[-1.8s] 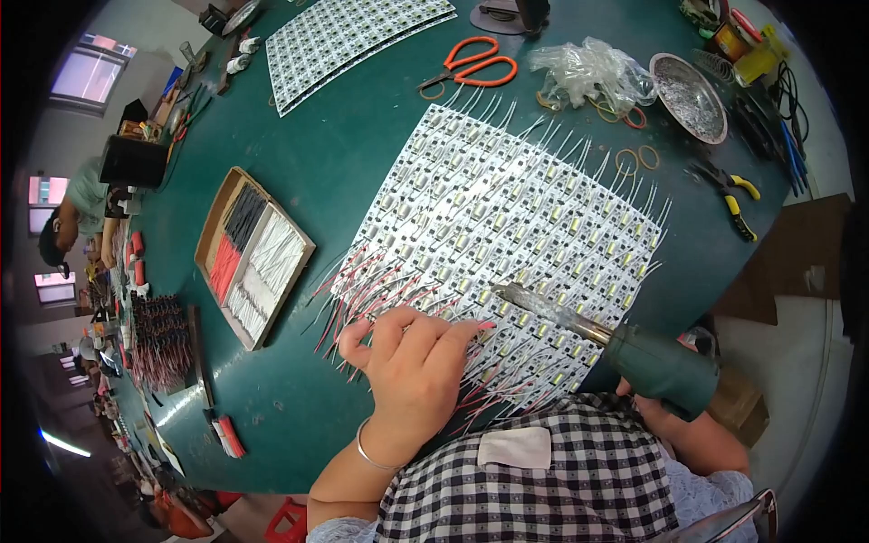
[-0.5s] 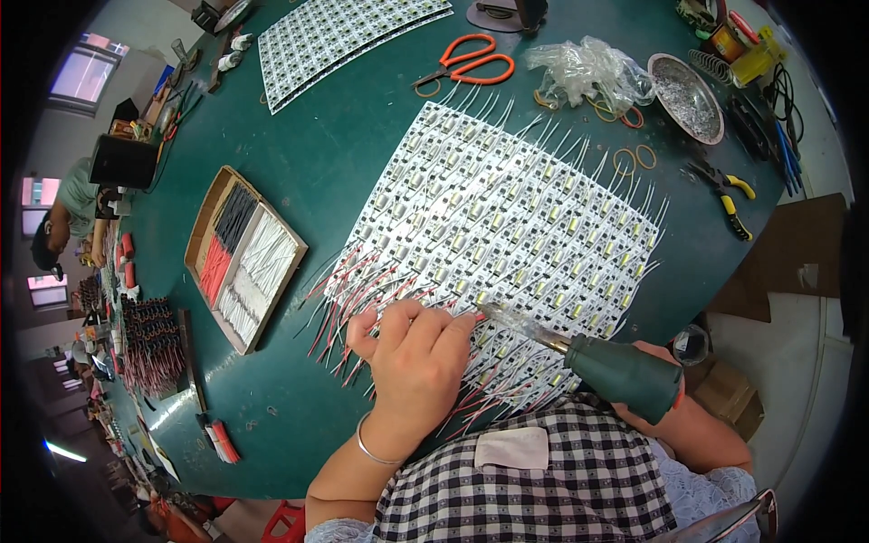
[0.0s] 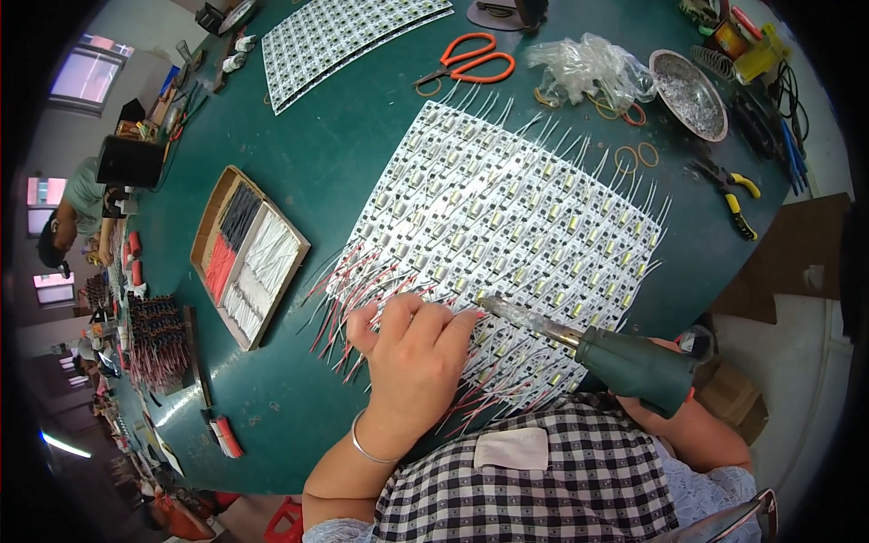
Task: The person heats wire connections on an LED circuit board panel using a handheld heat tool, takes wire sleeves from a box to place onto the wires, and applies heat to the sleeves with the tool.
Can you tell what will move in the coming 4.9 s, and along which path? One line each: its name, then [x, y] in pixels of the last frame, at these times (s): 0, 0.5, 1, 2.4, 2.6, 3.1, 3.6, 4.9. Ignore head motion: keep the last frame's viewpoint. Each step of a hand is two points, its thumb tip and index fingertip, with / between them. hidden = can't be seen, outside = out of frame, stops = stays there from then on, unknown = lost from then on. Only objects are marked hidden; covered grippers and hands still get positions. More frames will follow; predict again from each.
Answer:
green soldering gun: [614, 360] [596, 356] [629, 348] [633, 370] [627, 373] [618, 375] [650, 358] [704, 373]
left hand: [458, 331]/[466, 319] [453, 337]/[468, 321] [454, 340]/[466, 321] [466, 341]/[484, 327] [467, 344]/[488, 332] [474, 340]/[488, 335] unknown
right hand: [614, 384]/[602, 360] [599, 397]/[599, 360] [620, 393]/[614, 352] [627, 402]/[614, 372] [629, 400]/[610, 369] [612, 405]/[604, 377] [632, 393]/[625, 362] [692, 421]/[685, 374]

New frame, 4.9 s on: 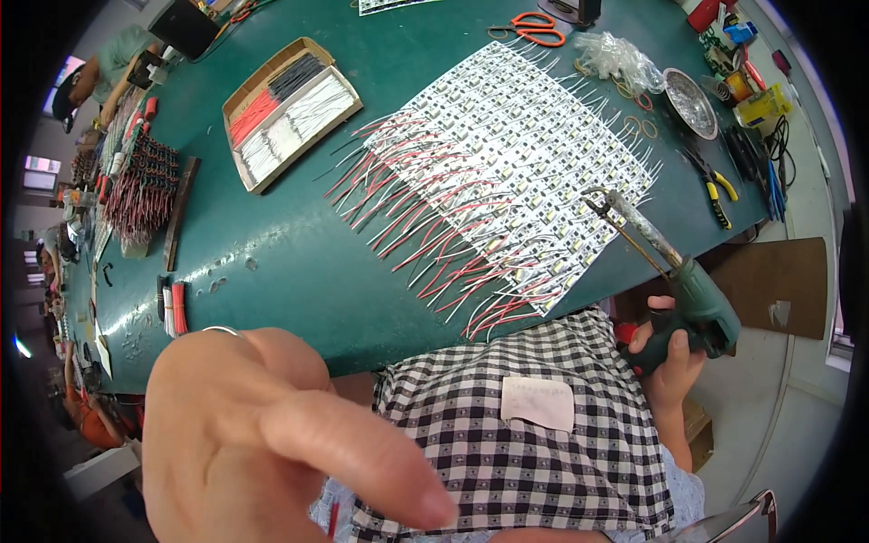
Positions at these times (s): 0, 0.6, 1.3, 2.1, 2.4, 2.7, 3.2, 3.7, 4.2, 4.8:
green soldering gun: [690, 288] [690, 286] [680, 274] [661, 294] [642, 308] [641, 308] [634, 316] [623, 321] [651, 303] [635, 300]
right hand: [683, 329]/[671, 296] [683, 325]/[677, 287] [669, 310]/[664, 273] [650, 326]/[646, 287] [624, 332]/[620, 309] [623, 329]/[620, 303] [610, 342]/[613, 317] [600, 335]/[601, 317] [633, 329]/[625, 309] [625, 324]/[617, 299]

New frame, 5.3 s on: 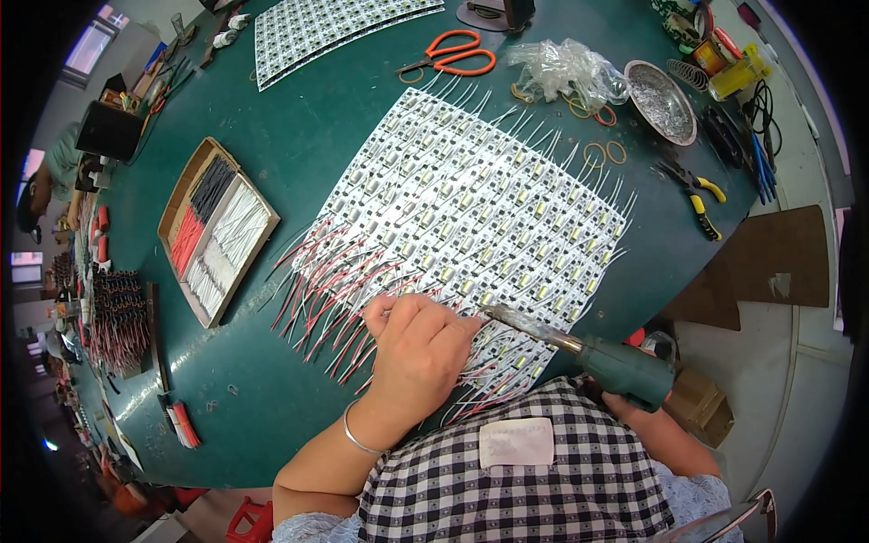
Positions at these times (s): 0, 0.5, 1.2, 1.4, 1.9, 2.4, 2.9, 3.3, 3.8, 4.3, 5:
green soldering gun: [608, 364] [619, 364] [656, 344] [721, 288] [707, 287] [635, 374] [627, 378] [636, 374] [640, 370] [632, 378] [619, 376]
left hand: [465, 331]/[475, 326] [466, 332]/[476, 325] [469, 330]/[480, 326] [457, 338]/[471, 329] [446, 351]/[458, 351] [471, 345]/[487, 335] [469, 344]/[487, 334] [460, 333]/[475, 326] [472, 337]/[480, 331] [478, 338]/[486, 331] [482, 325]/[478, 329]
right hand: [595, 388]/[590, 366] [600, 392]/[595, 368] [634, 374]/[627, 346] [697, 318]/[699, 280] [689, 318]/[690, 281] [613, 406]/[610, 379] [611, 402]/[609, 382] [613, 402]/[612, 383] [623, 397]/[609, 367] [613, 403]/[611, 386] [610, 397]/[606, 377]

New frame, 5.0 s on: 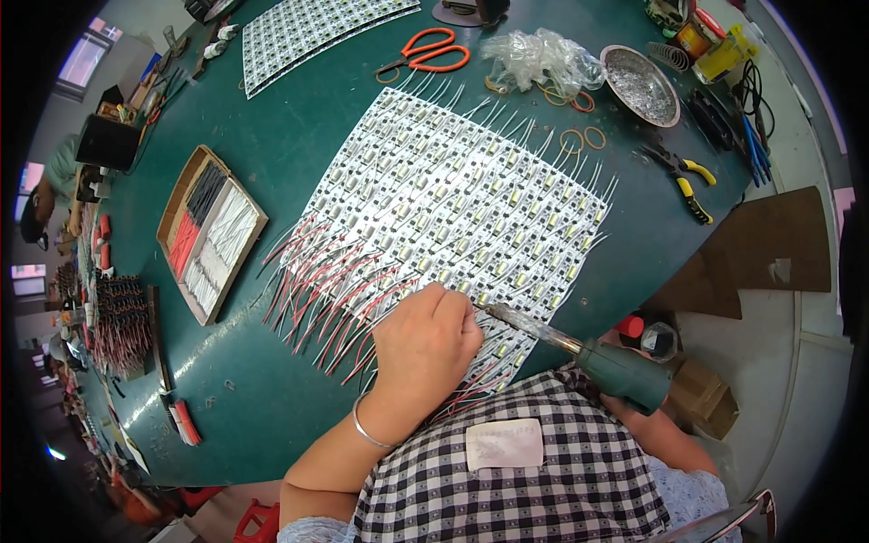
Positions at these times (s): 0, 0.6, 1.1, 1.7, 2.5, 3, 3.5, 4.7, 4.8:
green soldering gun: [607, 367] [625, 355] [637, 326] [666, 337] [643, 367] [630, 383] [615, 386] [607, 387] [618, 389]
left hand: [464, 316]/[460, 320] [464, 309]/[459, 312] [449, 334]/[442, 330] unknown
right hand: [598, 389]/[593, 367] [599, 385]/[590, 363] [623, 360]/[624, 320] [649, 370]/[649, 327] [619, 401]/[613, 360] [607, 409]/[601, 385] [599, 401]/[596, 383] [595, 406]/[589, 387] [595, 407]/[590, 386]

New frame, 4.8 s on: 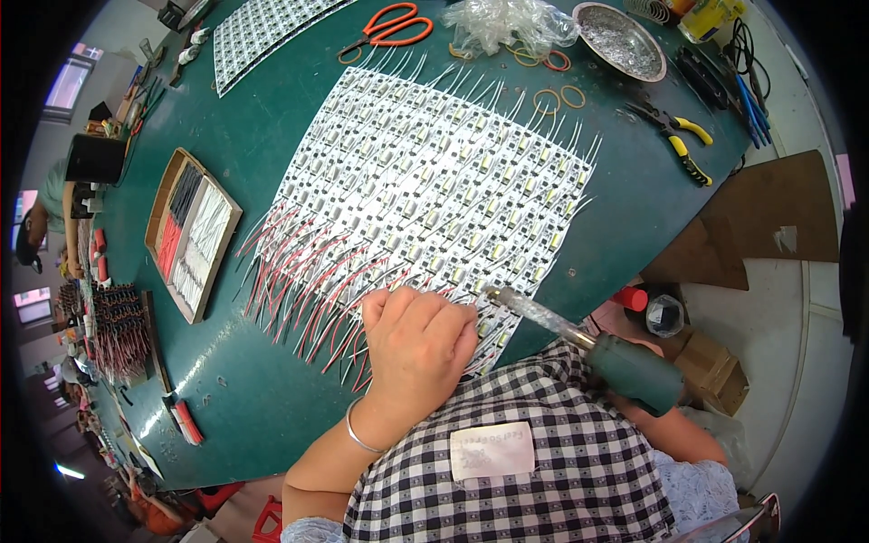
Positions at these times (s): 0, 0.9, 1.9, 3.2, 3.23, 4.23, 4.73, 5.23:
green soldering gun: [618, 365] [613, 243] [634, 256] [641, 374] [636, 372] [602, 378] [644, 363] [643, 385]
left hand: [460, 318]/[464, 320] [410, 361]/[413, 350] [155, 246]/[154, 245] [463, 330]/[473, 325] [463, 330]/[474, 326] [481, 333]/[484, 333] [480, 329]/[483, 334] [478, 338]/[487, 331]
right hand: [593, 385]/[587, 363] [628, 275]/[589, 248] [635, 296]/[600, 253] [619, 401]/[611, 366] [617, 403]/[609, 373] [593, 385]/[595, 362] [626, 396]/[608, 373] [618, 412]/[619, 382]

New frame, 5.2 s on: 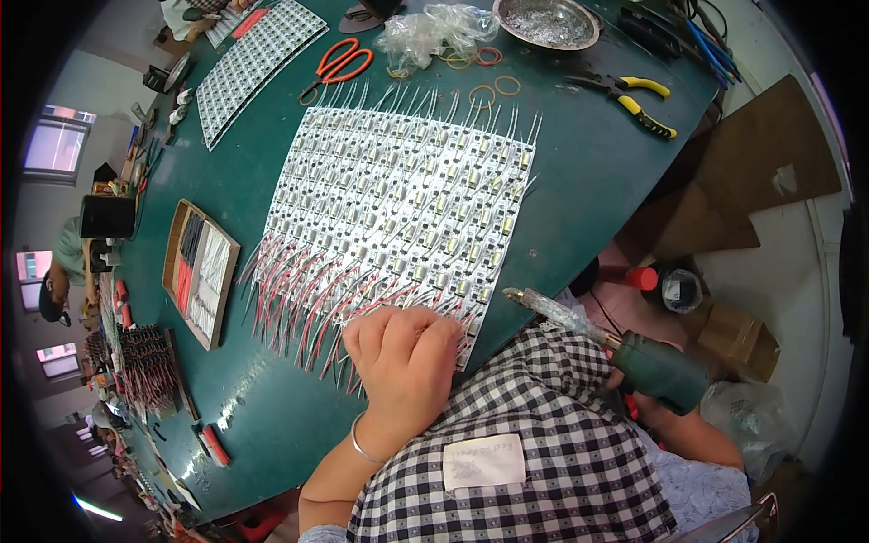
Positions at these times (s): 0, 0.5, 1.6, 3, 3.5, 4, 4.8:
green soldering gun: [642, 362] [623, 371] [624, 366] [626, 133] [629, 134] [626, 129] [626, 124]
left hand: [451, 332]/[455, 324] [470, 332]/[474, 326] [471, 330]/[479, 323] [303, 182]/[291, 182] [292, 177]/[286, 179] [289, 181]/[289, 182] [303, 178]/[292, 183]
right hand: [618, 395]/[616, 363] [605, 387]/[603, 362] [603, 382]/[598, 360] [638, 163]/[602, 145] [639, 165]/[603, 146] [640, 162]/[602, 143] [640, 159]/[602, 137]

